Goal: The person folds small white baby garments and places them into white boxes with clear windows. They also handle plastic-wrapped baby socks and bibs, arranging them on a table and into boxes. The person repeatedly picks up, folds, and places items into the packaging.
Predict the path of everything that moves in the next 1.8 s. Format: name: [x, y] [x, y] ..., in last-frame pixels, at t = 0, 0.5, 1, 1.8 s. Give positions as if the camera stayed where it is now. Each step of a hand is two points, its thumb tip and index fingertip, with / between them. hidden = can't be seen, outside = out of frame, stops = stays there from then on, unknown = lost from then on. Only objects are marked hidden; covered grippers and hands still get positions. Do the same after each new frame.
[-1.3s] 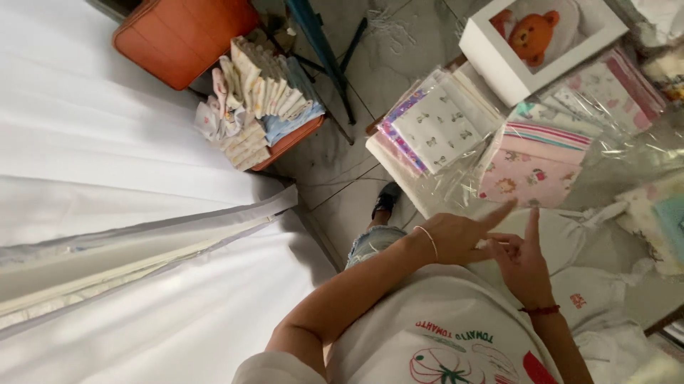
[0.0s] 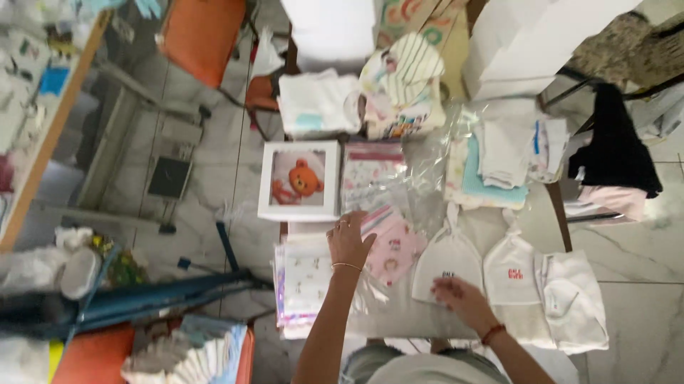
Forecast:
plastic-wrapped pack of pink patterned bibs: [389, 243] [401, 265] [425, 298] [420, 311]
left hand: [373, 237]/[365, 216] [401, 267]/[394, 261] [394, 283]/[398, 272] [376, 288]/[389, 294]
right hand: [439, 290]/[433, 283] [445, 297]/[439, 288] [437, 289]/[433, 288] [471, 285]/[454, 288]

